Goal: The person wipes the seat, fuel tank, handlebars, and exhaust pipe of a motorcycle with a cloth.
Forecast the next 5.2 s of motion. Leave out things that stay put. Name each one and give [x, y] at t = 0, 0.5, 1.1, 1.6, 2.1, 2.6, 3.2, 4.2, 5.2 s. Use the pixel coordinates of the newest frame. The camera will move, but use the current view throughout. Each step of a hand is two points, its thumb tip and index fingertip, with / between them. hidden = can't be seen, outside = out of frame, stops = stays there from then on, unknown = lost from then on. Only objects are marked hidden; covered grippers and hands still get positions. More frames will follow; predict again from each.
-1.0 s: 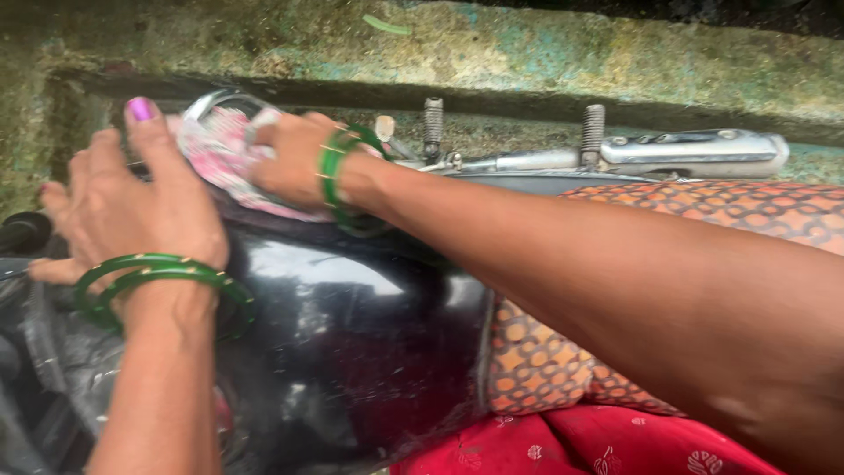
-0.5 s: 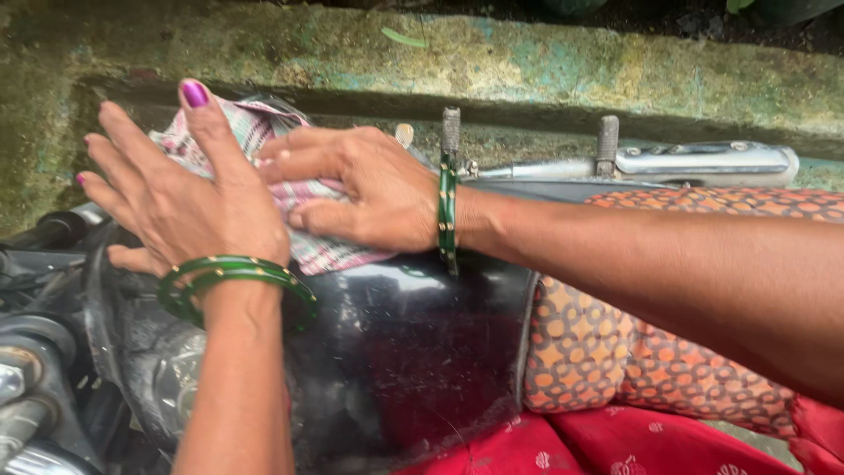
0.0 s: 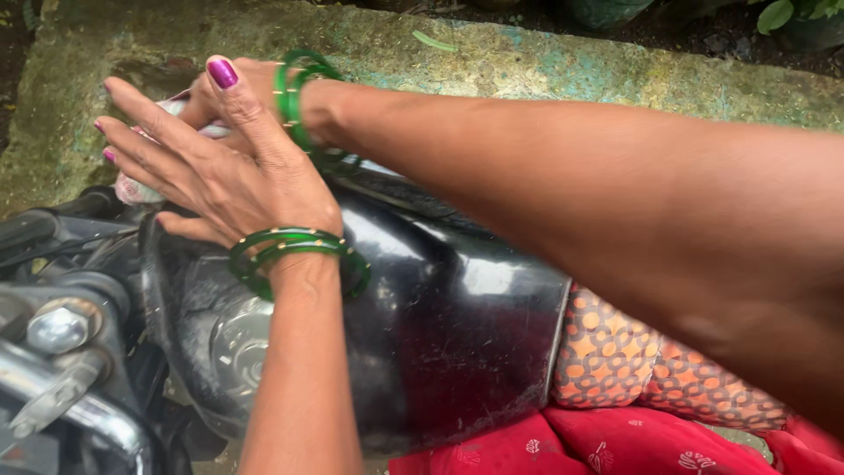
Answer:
pink and white checked cloth: [148, 165] [130, 220] [142, 217] [153, 183] [170, 200] [152, 172] [182, 165] [156, 167] outside
left hand: [234, 78]/[120, 90] [234, 91]/[86, 109] [233, 89]/[95, 114] [238, 71]/[97, 109] [164, 207]/[60, 236] [161, 221]/[66, 249] [190, 209]/[94, 234] [180, 207]/[94, 236] outside
right hand: [218, 163]/[209, 140] [198, 185]/[180, 166] [241, 197]/[225, 197] [203, 170]/[206, 157] [192, 215]/[174, 203] [208, 255]/[185, 246] [156, 181]/[155, 136] [186, 179]/[164, 140] outside

